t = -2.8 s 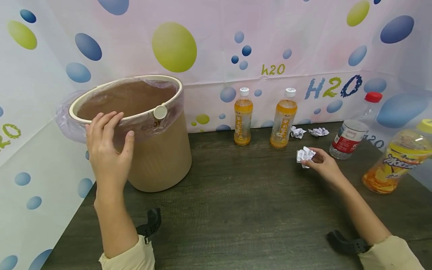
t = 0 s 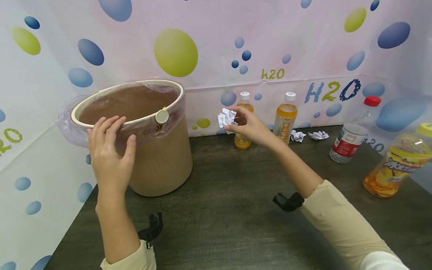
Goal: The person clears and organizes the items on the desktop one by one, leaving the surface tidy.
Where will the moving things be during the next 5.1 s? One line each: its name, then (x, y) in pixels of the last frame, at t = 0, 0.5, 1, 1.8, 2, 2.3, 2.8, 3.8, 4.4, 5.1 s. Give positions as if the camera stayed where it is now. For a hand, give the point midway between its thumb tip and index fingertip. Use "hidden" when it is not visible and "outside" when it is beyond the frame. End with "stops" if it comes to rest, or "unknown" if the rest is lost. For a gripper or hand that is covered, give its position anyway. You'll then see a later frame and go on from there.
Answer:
crumpled white paper ball: (227, 119) (214, 108) (200, 95) (169, 80) (164, 82) (158, 86) (156, 91) hidden hidden hidden
right hand: (225, 118) (213, 108) (199, 95) (167, 80) (161, 82) (155, 85) (154, 92) (154, 92) (168, 91) (261, 113)

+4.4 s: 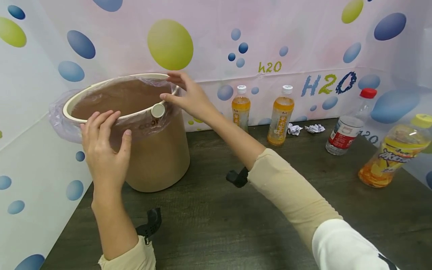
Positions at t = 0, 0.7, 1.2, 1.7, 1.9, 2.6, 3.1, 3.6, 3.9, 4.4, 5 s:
crumpled white paper ball: (294, 130) (294, 130) (294, 130) (294, 130) (295, 128) (295, 129) (295, 132) (298, 136) (298, 139) (297, 142) (296, 143)
right hand: (164, 85) (258, 107) (299, 115) (299, 123) (298, 125) (295, 128) (297, 132) (300, 136) (300, 139) (298, 142) (298, 143)

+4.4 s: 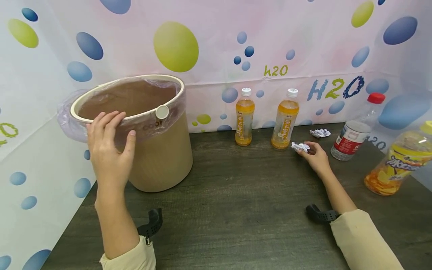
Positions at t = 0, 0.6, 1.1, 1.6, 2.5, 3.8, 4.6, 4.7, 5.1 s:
crumpled white paper ball: (300, 147) (299, 148) (298, 148) (298, 148) (298, 149) (290, 150) (270, 143) (267, 141) (250, 128)
right hand: (303, 146) (302, 147) (301, 147) (301, 147) (300, 148) (292, 149) (272, 143) (269, 140) (252, 126)

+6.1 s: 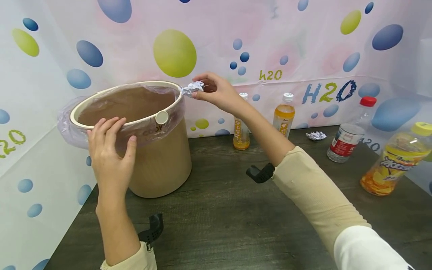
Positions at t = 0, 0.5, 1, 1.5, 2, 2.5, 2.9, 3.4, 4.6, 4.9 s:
crumpled white paper ball: (193, 88) (163, 86) (158, 93) (159, 92) (158, 92) hidden hidden hidden hidden hidden
right hand: (192, 88) (165, 85) (158, 91) (159, 91) (159, 91) (159, 91) (162, 91) (203, 96) (301, 123) (305, 124)

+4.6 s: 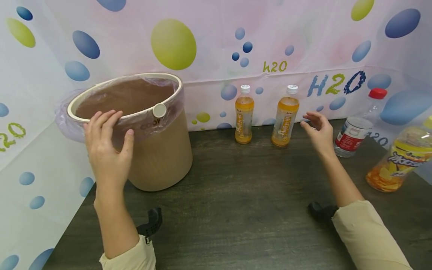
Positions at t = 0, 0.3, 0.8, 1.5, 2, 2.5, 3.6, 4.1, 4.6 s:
crumpled white paper ball: hidden hidden (320, 128) (318, 129) (313, 131) (310, 134) (303, 144) (296, 147) (289, 143)
right hand: (305, 117) (310, 118) (315, 123) (320, 126) (313, 129) (310, 132) (301, 142) (293, 145) (287, 143)

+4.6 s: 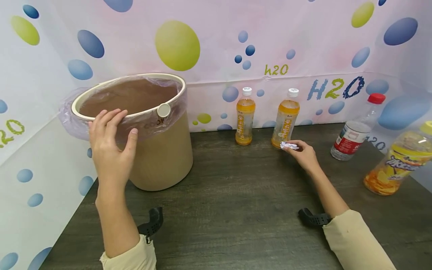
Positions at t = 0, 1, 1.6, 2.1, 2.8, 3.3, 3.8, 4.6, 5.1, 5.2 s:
crumpled white paper ball: (289, 146) (257, 133) (237, 116) (215, 92) (174, 79) (160, 88) (161, 87) (161, 88) hidden hidden
right hand: (286, 145) (254, 133) (233, 116) (210, 94) (168, 81) (154, 90) (155, 88) stops

